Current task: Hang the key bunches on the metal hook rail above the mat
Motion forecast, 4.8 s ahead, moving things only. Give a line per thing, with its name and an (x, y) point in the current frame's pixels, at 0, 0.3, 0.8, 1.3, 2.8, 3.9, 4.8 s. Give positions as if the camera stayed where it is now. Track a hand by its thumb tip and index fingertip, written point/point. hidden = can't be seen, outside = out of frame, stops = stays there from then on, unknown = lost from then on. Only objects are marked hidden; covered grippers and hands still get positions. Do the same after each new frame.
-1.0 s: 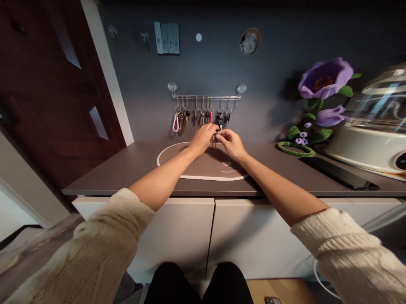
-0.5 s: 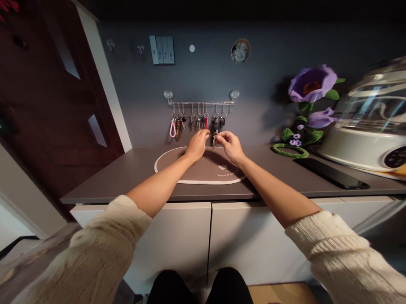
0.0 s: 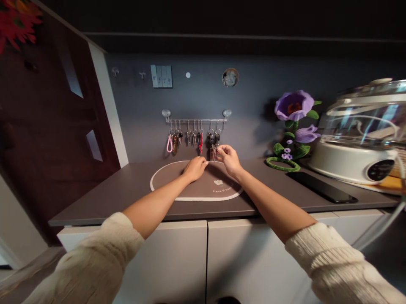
key bunch with reddish-brown tag: (215, 153) (221, 145) (226, 134) (225, 133) (222, 135) hidden (224, 123)
key bunch with pink loop strap: (172, 143) (172, 143) (172, 143) (172, 143) (172, 143) (174, 139) (177, 127)
key bunch with black fobs: (211, 141) (211, 141) (211, 141) (211, 141) (211, 141) hidden (215, 133)
left hand: (207, 162)/(206, 166) (209, 166)/(208, 170) (208, 167)/(209, 170) (208, 167)/(209, 170) (183, 175)/(166, 145) (184, 138)/(174, 135) (185, 121)/(180, 122)
right hand: (217, 147)/(219, 149) (222, 138)/(224, 141) (227, 131)/(228, 130) (225, 130)/(226, 129) (206, 168)/(216, 142) unknown

